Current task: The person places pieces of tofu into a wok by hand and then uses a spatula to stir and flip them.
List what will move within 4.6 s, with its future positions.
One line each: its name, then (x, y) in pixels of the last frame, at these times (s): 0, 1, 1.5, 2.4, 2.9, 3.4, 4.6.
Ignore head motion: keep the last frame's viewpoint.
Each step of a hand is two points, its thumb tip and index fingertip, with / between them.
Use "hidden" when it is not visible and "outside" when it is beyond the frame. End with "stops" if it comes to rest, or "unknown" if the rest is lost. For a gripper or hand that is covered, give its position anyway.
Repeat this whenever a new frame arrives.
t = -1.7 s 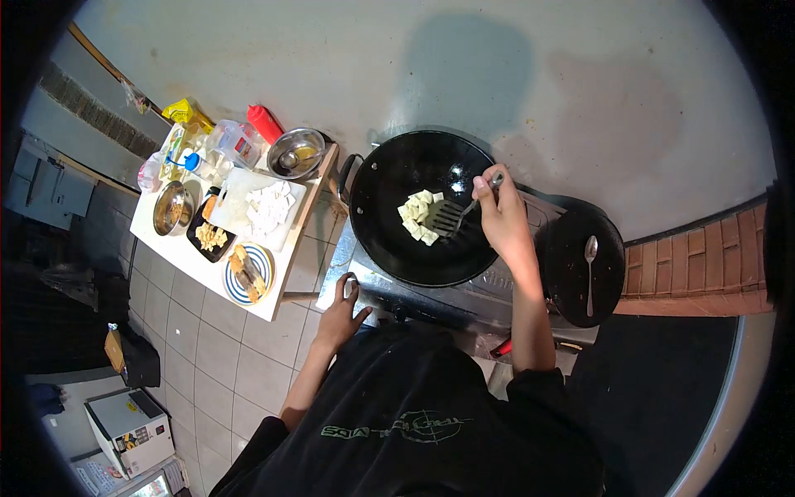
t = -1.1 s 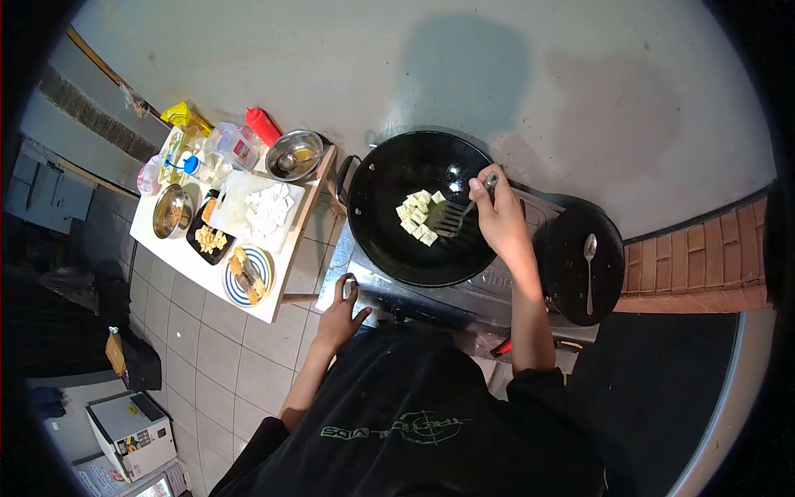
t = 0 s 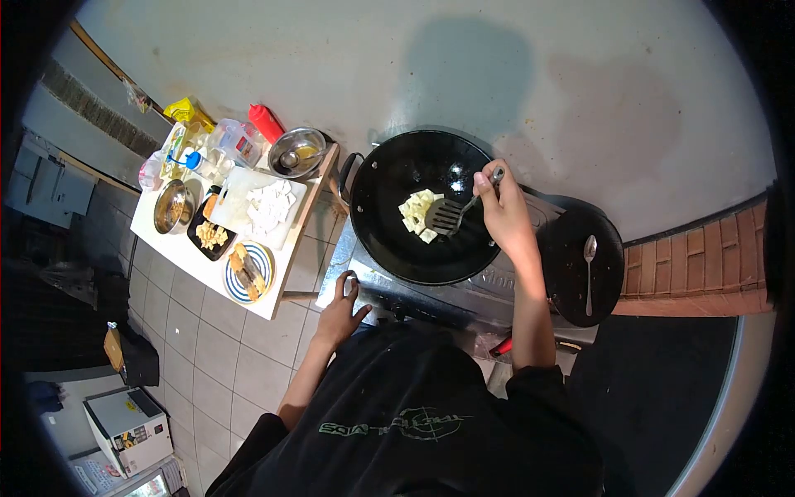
slotted metal spatula: (461, 210) (460, 202) (453, 192) (439, 190) (476, 212) (442, 194) (450, 202)
bunch of pale tofu cubes: (419, 212) (421, 213) (410, 211) (402, 207) (421, 211) (405, 207) (416, 212)
right hand: (477, 172)/(484, 177) (469, 168)/(478, 172) (467, 162)/(474, 166) (447, 151)/(457, 157) (478, 172)/(488, 177) (454, 176)/(460, 180) (468, 167)/(471, 176)

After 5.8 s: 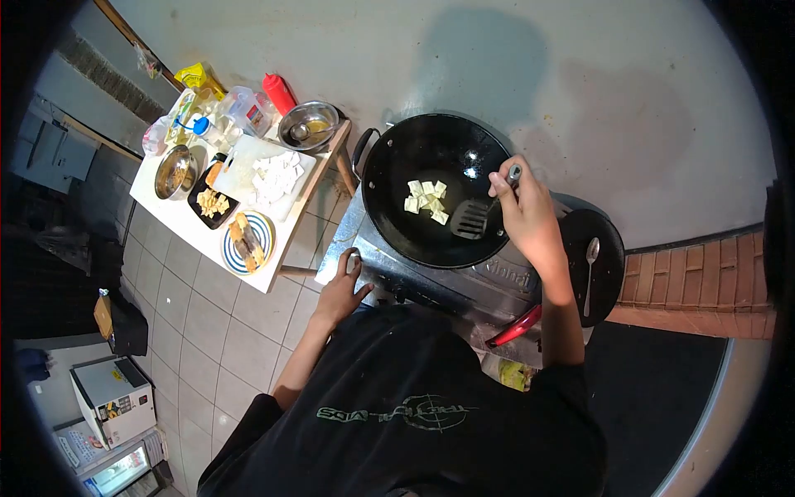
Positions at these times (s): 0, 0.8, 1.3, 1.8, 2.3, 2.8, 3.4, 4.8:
slotted metal spatula: (483, 210) (439, 184) (428, 202) (423, 203) (490, 161) (479, 175) (466, 184) (484, 174)
bunch of pale tofu cubes: (426, 200) (413, 185) (421, 196) (436, 187) (435, 191) (436, 192) (429, 197) (439, 194)
right hand: (492, 172)/(501, 176) (450, 193)/(455, 193) (434, 249)/(430, 238) (427, 230)/(437, 220) (495, 172)/(501, 170) (494, 180)/(499, 181) (477, 192)/(484, 189) (494, 170)/(498, 172)

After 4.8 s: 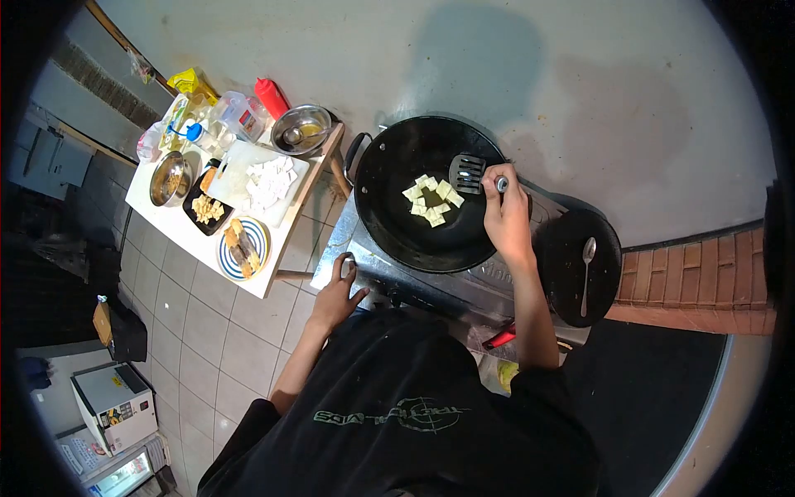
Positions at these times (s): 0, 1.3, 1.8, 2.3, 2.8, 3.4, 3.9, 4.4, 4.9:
slotted metal spatula: (477, 178) (468, 198) (465, 202) (464, 204) (449, 188) (455, 183) (450, 211) (470, 207) (471, 182)
right hand: (487, 173)/(491, 175) (482, 194)/(487, 195) (484, 197)/(487, 200) (475, 203)/(479, 204) (457, 197)/(465, 192) (460, 199)/(467, 193) (464, 220)/(471, 217) (482, 214)/(490, 215) (483, 193)/(487, 196)

